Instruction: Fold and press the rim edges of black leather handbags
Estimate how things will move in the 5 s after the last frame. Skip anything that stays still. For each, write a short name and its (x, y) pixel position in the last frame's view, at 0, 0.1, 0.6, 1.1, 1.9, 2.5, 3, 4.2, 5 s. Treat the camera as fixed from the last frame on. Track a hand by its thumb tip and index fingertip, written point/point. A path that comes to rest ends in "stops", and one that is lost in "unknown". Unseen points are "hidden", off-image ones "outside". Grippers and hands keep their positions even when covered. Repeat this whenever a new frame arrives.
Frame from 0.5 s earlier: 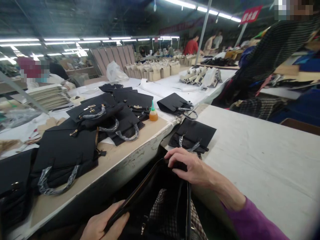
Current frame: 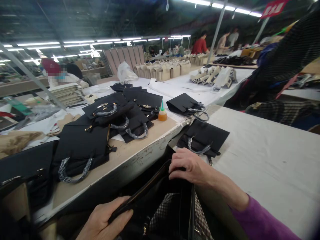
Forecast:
black leather handbag: (162, 203) (160, 208) (159, 203) (157, 206) (157, 203) (156, 203) (157, 202) (152, 210) (152, 202)
right hand: (169, 177)/(172, 176) (167, 173)/(171, 174) (165, 168)/(169, 170) (167, 166)/(170, 170) (167, 167)/(171, 171) (166, 166)/(170, 170) (167, 169)/(171, 173) (154, 174)/(157, 175) (158, 173)/(161, 175)

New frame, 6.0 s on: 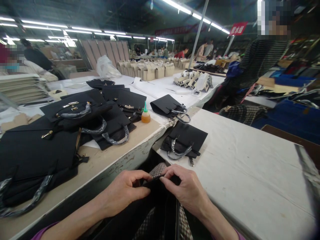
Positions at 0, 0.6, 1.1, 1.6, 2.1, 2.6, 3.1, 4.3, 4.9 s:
black leather handbag: (147, 213) (153, 213) (158, 228) outside (184, 238) (181, 237) (180, 236) (177, 239) outside
left hand: (149, 192)/(154, 188) (159, 180)/(159, 185) (169, 184)/(161, 193) (156, 203)/(153, 204) (170, 203)/(181, 192) (183, 203)/(180, 200) (181, 201)/(173, 201) (181, 200)/(182, 199) (179, 205)/(176, 211)
right hand: (165, 178)/(166, 183) (170, 175)/(168, 171) unknown

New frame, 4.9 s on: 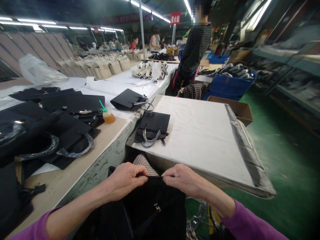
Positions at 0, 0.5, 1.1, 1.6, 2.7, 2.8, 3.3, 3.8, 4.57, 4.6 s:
black leather handbag: (145, 210) (141, 210) (141, 195) (150, 197) (152, 198) (153, 198) (149, 202) (147, 205) (154, 203) (154, 203)
left hand: (146, 178)/(146, 183) (141, 177)/(144, 171) (121, 171)/(125, 162) (136, 171)/(136, 166) (136, 169)/(138, 166) (137, 170)/(136, 167) (136, 173)/(132, 170) (137, 175)/(140, 173) (140, 171)/(143, 173) (140, 171)/(143, 173)
right hand: (168, 181)/(172, 190) (140, 179)/(136, 166) (152, 166)/(145, 165) (164, 170)/(157, 167) (157, 172)/(150, 165) (152, 171)/(148, 167) (148, 170)/(146, 171) (148, 174)/(146, 175) (153, 173)/(149, 173) (154, 173)/(149, 172)

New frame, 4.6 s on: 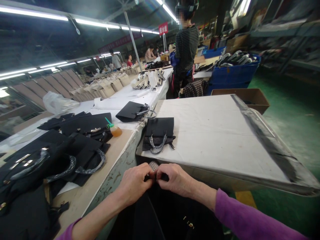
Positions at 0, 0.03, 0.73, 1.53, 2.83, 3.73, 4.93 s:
black leather handbag: (166, 212) (167, 212) (168, 208) (167, 208) (164, 211) (160, 210) (162, 204)
left hand: (148, 179)/(152, 181) (148, 179)/(152, 181) (148, 176)/(147, 179) (148, 177)/(146, 180) (149, 176)/(147, 170) (141, 183)/(142, 182) (144, 179)/(148, 179)
right hand: (162, 180)/(158, 180) (162, 179)/(158, 179) (164, 177)/(159, 175) (161, 180)/(157, 176) (151, 183)/(149, 177) (149, 184)/(146, 185) (153, 179)/(155, 182)

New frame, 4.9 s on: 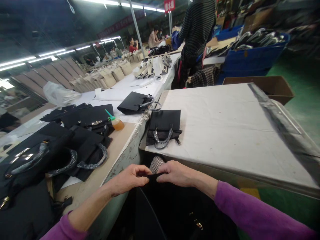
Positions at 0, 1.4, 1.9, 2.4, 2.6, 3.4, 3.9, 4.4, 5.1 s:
black leather handbag: (170, 211) (104, 220) (138, 232) (155, 232) (155, 223) (184, 205) (242, 213) (214, 198) (168, 219)
left hand: (149, 181)/(153, 180) (141, 187)/(141, 186) (141, 192)/(143, 187) (137, 189)/(144, 188) (130, 187)/(136, 193) (139, 163)/(150, 171) (192, 183)/(189, 170) (173, 180)/(175, 179) (140, 194)/(143, 185)

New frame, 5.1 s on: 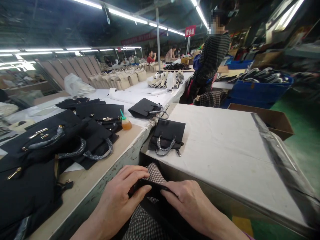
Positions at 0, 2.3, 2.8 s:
black leather handbag: (167, 212) (184, 197) (182, 193)
left hand: (148, 186)/(151, 180) (167, 175)/(163, 173) (166, 172)/(167, 172)

